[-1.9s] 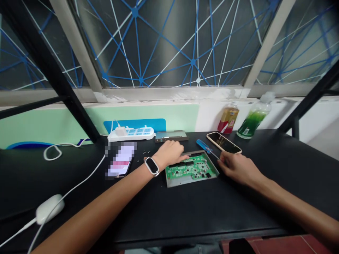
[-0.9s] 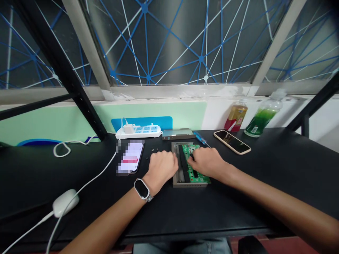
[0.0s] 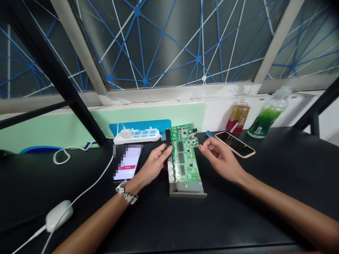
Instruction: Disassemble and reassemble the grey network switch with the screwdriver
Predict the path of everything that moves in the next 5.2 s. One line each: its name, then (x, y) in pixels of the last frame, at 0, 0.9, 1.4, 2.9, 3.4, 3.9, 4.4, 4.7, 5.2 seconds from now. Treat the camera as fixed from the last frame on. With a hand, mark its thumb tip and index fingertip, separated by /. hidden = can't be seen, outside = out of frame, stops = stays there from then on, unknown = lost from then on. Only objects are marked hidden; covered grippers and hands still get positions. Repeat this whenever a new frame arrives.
green circuit board: (184, 152) (184, 164) (182, 168) (187, 166) (187, 161) (189, 167) (190, 167) (187, 166) (194, 169)
left hand: (173, 148)/(175, 152) (175, 158)/(172, 168) (176, 159)/(177, 167) (170, 151)/(169, 170) (170, 153)/(169, 166) (170, 152)/(175, 174) (170, 153)/(177, 174) (170, 152)/(177, 172) (176, 173)/(183, 158)
right hand: (199, 148)/(204, 154) (190, 174)/(192, 170) (184, 180)/(188, 176) (193, 159)/(197, 167) (197, 156)/(204, 172) (190, 169)/(193, 174) (190, 168)/(194, 175) (189, 167)/(192, 174) (194, 161)/(195, 165)

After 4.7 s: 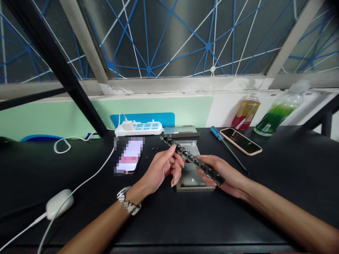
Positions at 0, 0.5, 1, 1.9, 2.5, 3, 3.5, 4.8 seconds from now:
green circuit board: (193, 160) (200, 164) (192, 155) (190, 161) (190, 159) (186, 154) (188, 154) (186, 151)
left hand: (175, 144)/(182, 166) (180, 167)/(189, 152) (184, 149)/(187, 150) (181, 151)/(182, 164) (174, 142)/(176, 158) (180, 160)/(177, 165) (177, 150)/(173, 160) (173, 143)/(179, 143)
right hand: (194, 161)/(197, 168) (200, 155)/(200, 160) (207, 145)/(205, 157) (194, 156)/(195, 169) (198, 155)/(196, 164) (207, 148)/(209, 163) (206, 148)/(213, 162) (207, 151)/(199, 147)

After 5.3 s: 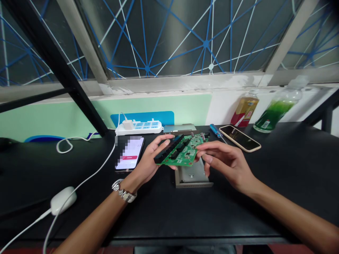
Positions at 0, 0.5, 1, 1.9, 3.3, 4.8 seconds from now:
green circuit board: (181, 150) (187, 149) (195, 144) (200, 151) (201, 151) (192, 157)
left hand: (172, 141)/(175, 138) (171, 142)/(167, 139) (166, 146)/(168, 131) (171, 153)/(175, 145) (172, 154)/(174, 146) (168, 155)/(175, 151)
right hand: (205, 159)/(199, 151) (206, 150)/(200, 145) (204, 148)/(196, 143) (211, 148)/(201, 144) (211, 145)/(202, 143) (207, 143)/(204, 143)

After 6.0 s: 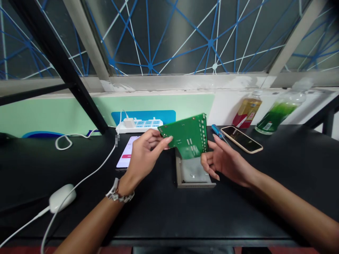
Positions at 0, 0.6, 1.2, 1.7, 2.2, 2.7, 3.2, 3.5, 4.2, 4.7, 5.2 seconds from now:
green circuit board: (187, 135) (190, 144) (194, 154) (193, 153) (189, 138) (191, 148) (191, 147) (191, 148) (194, 160) (190, 152) (187, 158)
left hand: (172, 140)/(166, 141) (170, 137)/(168, 141) (168, 136)/(167, 146) (167, 134)/(165, 145) (159, 129)/(172, 136) (169, 139)/(175, 133) (189, 156)/(180, 132) (182, 144)/(181, 138) (180, 145)/(183, 154) (171, 137)/(174, 145) (177, 142)/(171, 147)
right hand: (211, 138)/(203, 154) (203, 145)/(205, 158) (198, 152)/(197, 165) (198, 152)/(200, 165) (206, 149)/(208, 143) (211, 149)/(210, 138) (197, 164)/(202, 161) (196, 166)/(197, 155) (209, 157)/(212, 186) (199, 158)/(211, 171) (195, 161)/(209, 174)

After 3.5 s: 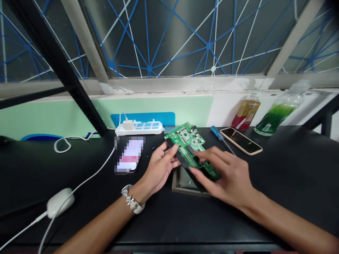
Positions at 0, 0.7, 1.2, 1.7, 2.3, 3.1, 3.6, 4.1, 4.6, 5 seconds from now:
green circuit board: (191, 150) (193, 163) (190, 155) (187, 160) (186, 157) (211, 168) (194, 169) (192, 167) stops
grey metal switch chassis tray: (189, 176) (189, 176) (189, 176) (189, 176) (189, 176) (194, 168) stops
blue-handled screwdriver: (224, 142) (224, 142) (224, 142) (224, 142) (224, 142) (224, 142) (224, 142) (225, 141) (230, 137) (233, 123)
small screw: hidden hidden hidden hidden hidden (158, 147) (158, 147) (158, 147) (158, 147) (166, 147)
left hand: (181, 146)/(181, 140) (179, 147)/(182, 156) (171, 139)/(173, 147) (177, 144)/(171, 150) (181, 146)/(176, 145) (181, 161)/(182, 145) (182, 161)/(181, 146) (175, 152)/(175, 147) (157, 147)/(158, 148) (165, 145)/(164, 143)
right hand: (196, 168)/(197, 157) (209, 159)/(212, 189) (198, 160)/(211, 174) (195, 163)/(209, 177) (185, 146)/(193, 149) (207, 155)/(214, 161) (189, 156)/(193, 160) (218, 146)/(226, 148) (225, 144)/(230, 144) (226, 137)/(229, 137)

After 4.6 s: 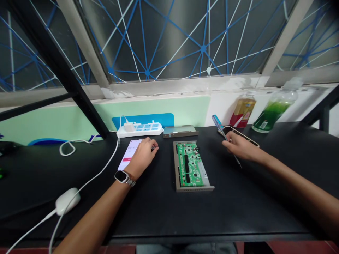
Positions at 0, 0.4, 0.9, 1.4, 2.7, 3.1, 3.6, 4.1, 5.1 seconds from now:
blue-handled screwdriver: (225, 135) (223, 122) (234, 121) (235, 149) (220, 96) (203, 99) (199, 111) (197, 112) (210, 106)
small screw: (157, 147) (164, 147) (175, 147) (178, 151) (175, 133) (186, 139) (192, 142) (192, 143) (189, 138)
left hand: (157, 148)/(158, 148) (163, 145)/(163, 144) (170, 146)/(173, 145) (176, 148)/(178, 152) (173, 135)/(175, 134) (175, 136)/(177, 134) (182, 151)/(184, 143) (182, 151)/(183, 144) (179, 150)/(181, 141)
right hand: (222, 142)/(227, 143) (220, 135)/(223, 136) (224, 137)/(228, 140) (209, 153)/(207, 153) (189, 118)/(189, 128) (189, 119)/(194, 127) (192, 125)/(196, 131) (190, 127)/(195, 131) (194, 122)/(197, 127)

